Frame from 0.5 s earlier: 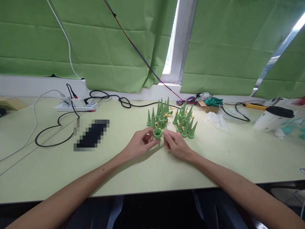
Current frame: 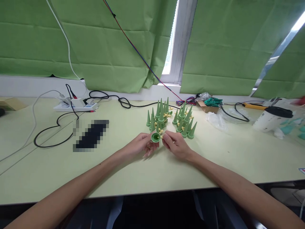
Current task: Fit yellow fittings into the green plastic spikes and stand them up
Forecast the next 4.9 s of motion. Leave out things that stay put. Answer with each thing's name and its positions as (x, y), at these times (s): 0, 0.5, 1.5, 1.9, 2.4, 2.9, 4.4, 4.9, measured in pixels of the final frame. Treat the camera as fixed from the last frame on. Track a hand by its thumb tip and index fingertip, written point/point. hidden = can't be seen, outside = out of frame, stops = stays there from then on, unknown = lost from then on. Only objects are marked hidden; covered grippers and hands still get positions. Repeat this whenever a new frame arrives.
left hand: (157, 133)/(156, 148) (159, 138)/(155, 148) (161, 139)/(158, 135) (157, 131)/(156, 147) (158, 134)/(159, 150) (161, 143)/(154, 148) (157, 135)/(157, 152) (161, 143)/(158, 148)

